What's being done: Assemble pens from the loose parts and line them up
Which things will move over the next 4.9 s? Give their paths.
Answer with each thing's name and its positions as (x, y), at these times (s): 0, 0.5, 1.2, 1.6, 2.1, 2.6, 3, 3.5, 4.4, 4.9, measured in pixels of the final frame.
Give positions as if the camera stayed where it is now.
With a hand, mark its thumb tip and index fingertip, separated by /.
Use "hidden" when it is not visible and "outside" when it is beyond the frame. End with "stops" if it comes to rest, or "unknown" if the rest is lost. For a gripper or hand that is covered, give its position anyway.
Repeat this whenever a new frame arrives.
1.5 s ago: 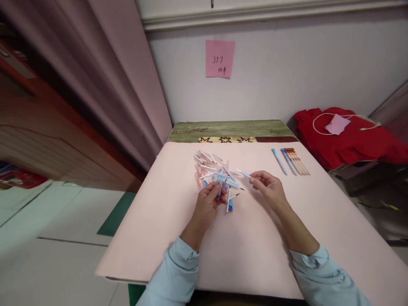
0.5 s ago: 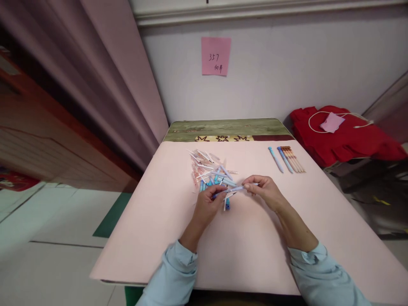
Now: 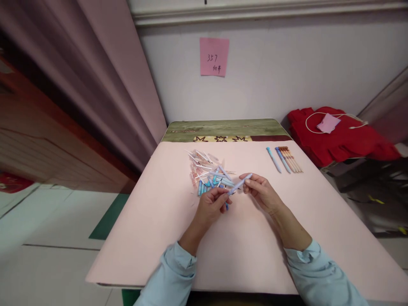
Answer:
light blue pen barrel, tip half: (245, 178) (245, 180) (243, 182) (243, 180) (241, 179) (242, 179) (243, 181) (241, 183) (239, 181) (240, 184)
light blue pen barrel, rear half: (233, 190) (233, 191) (235, 199) (234, 198) (234, 197) (234, 197) (235, 197) (233, 199) (230, 200) (229, 206)
left hand: (229, 194)/(229, 194) (230, 194)/(230, 195) (238, 202)/(235, 203) (236, 200)/(235, 202) (236, 200)/(233, 201) (236, 200)/(233, 202) (237, 201)/(234, 203) (236, 201)/(232, 203) (235, 200)/(232, 203) (234, 200)/(234, 206)
right hand: (245, 181)/(240, 178) (244, 182)/(240, 180) (239, 182)/(240, 181) (242, 182)/(236, 182) (244, 181)/(236, 179) (242, 182)/(236, 180) (242, 183)/(237, 181) (240, 184)/(237, 185) (240, 184)/(233, 180) (240, 186)/(233, 187)

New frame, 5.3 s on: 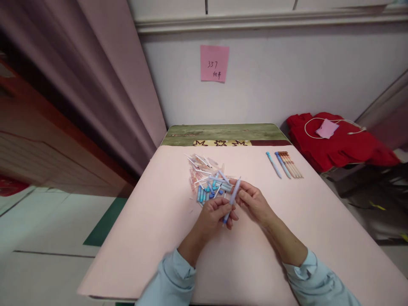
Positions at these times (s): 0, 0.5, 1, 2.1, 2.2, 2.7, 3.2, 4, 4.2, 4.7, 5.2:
light blue pen barrel, tip half: (237, 186) (242, 185) (239, 186) (245, 183) (245, 182) (245, 185) (247, 184) (239, 190) (238, 191) (239, 191) (247, 184)
light blue pen barrel, rear half: (229, 208) (229, 196) (229, 199) (225, 191) (225, 190) (225, 190) (227, 190) (225, 200) (225, 199) (225, 199) (228, 194)
left hand: (234, 205)/(234, 209) (227, 198)/(229, 200) (230, 201)/(234, 204) (228, 201)/(221, 191) (226, 198)/(219, 192) (221, 195)/(217, 193) (216, 193)/(218, 194) (226, 203)/(229, 197) (225, 202)/(228, 197) (225, 202)/(227, 197) (222, 200)/(223, 195)
right hand: (237, 192)/(231, 187) (239, 188)/(236, 187) (236, 192)/(230, 187) (240, 186)/(237, 183) (240, 185)/(238, 182) (239, 188)/(237, 183) (238, 189)/(236, 185) (232, 197)/(228, 191) (232, 197)/(228, 194) (228, 200)/(227, 193) (234, 191)/(233, 188)

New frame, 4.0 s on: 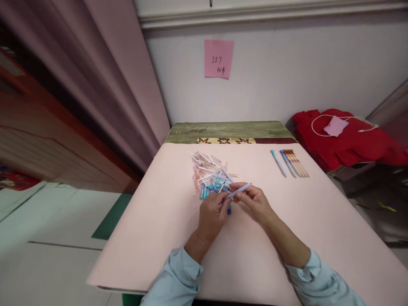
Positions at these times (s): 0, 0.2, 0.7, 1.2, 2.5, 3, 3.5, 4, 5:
light blue pen barrel, tip half: (243, 188) (242, 189) (243, 189) (250, 182) (270, 177) (259, 174) (261, 174) (260, 175) (250, 192)
light blue pen barrel, rear half: (229, 197) (229, 197) (229, 197) (231, 192) (252, 179) (243, 184) (245, 185) (243, 184) (227, 186)
white pen refill: hidden hidden hidden hidden hidden (212, 180) (212, 180) (222, 194) hidden
left hand: (229, 200)/(233, 195) (228, 200)/(232, 195) (229, 200)/(231, 195) (226, 198)/(226, 193) (213, 179)/(218, 178) (208, 184)/(207, 179) (203, 182)/(202, 179) (217, 189)/(216, 186) (232, 187)/(229, 188)
right hand: (236, 195)/(231, 189) (235, 195)/(231, 192) (231, 198)/(231, 191) (238, 189)/(236, 185) (253, 175)/(254, 178) (245, 178)/(244, 184) (252, 175)/(247, 181) (250, 178)/(248, 181) (235, 192)/(234, 185)

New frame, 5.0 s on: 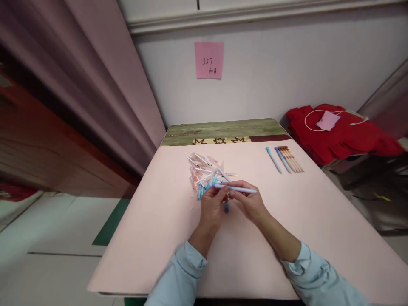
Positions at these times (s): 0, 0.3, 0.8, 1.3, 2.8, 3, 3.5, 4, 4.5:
light blue pen barrel, tip half: (245, 190) (231, 188) (228, 196) (227, 189) (227, 188) (228, 190) stops
light blue pen barrel, rear half: (223, 186) (215, 182) (221, 189) (221, 178) (220, 181) (218, 184) (217, 188) stops
left hand: (228, 187)/(225, 188) (220, 184)/(218, 190) (225, 186)/(224, 190) (214, 182)/(213, 180) (208, 186)/(206, 183) stops
right hand: (231, 192)/(230, 185) (231, 191)/(233, 182) (225, 198)/(226, 197) (229, 194)/(228, 194) (231, 192)/(228, 188) (230, 194)/(227, 191) stops

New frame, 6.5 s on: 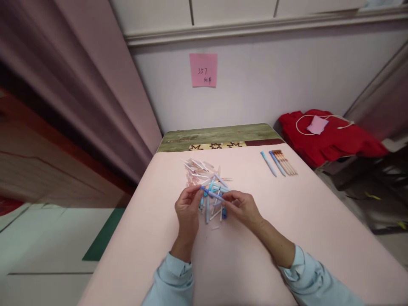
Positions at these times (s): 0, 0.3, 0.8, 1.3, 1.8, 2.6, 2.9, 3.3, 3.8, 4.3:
light blue pen barrel, tip half: (221, 199) (218, 195) (233, 179) (281, 160) (273, 162) (270, 163) (272, 165) (276, 169) stops
light blue pen barrel, rear half: (211, 194) (210, 190) (227, 171) (278, 151) (270, 155) (268, 156) (269, 157) stops
small blue pen end cap: (203, 188) (203, 186) (222, 164) (275, 146) (269, 150) stops
light blue pen barrel, tip half: hidden hidden hidden hidden hidden hidden hidden (227, 202) (224, 199) (233, 179)
left hand: (204, 191)/(200, 187) (205, 190)/(199, 186) (198, 186)/(194, 180) (196, 187)/(194, 184) (198, 188)/(197, 186) (201, 189)/(200, 188) (196, 189)/(195, 187) (182, 187)/(179, 185) (209, 193)/(209, 194) (195, 190)/(194, 187)
right hand: (223, 203)/(222, 200) (223, 199)/(222, 196) (237, 185)/(237, 183) (283, 165)/(283, 166) (276, 167)/(276, 166) (276, 164)/(276, 164) (265, 162)/(265, 163) (239, 182)/(239, 183) (226, 203)/(223, 199) (234, 185)/(233, 188)

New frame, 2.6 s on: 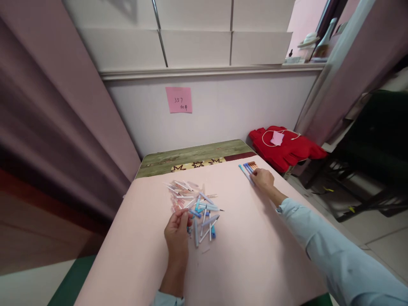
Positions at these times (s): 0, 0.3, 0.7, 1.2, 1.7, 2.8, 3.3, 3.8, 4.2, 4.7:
light blue pen barrel, tip half: hidden hidden (216, 220) (213, 217) (218, 196) (218, 196) (223, 191) (221, 193) stops
left hand: (188, 212)/(187, 210) (183, 212)/(182, 210) (169, 214)/(165, 212) (197, 214)/(197, 216) (183, 213)/(181, 210) (173, 213)/(172, 213) (181, 215)/(181, 214) (195, 220)/(196, 221) (188, 221)/(194, 215) (194, 216)/(199, 212)
right hand: (253, 175)/(254, 175) (243, 175)/(244, 175) (224, 197)/(224, 198) (214, 221)/(212, 217) (220, 201)/(220, 204) (222, 200)/(220, 202) (227, 194)/(224, 196) (224, 196)/(223, 198) stops

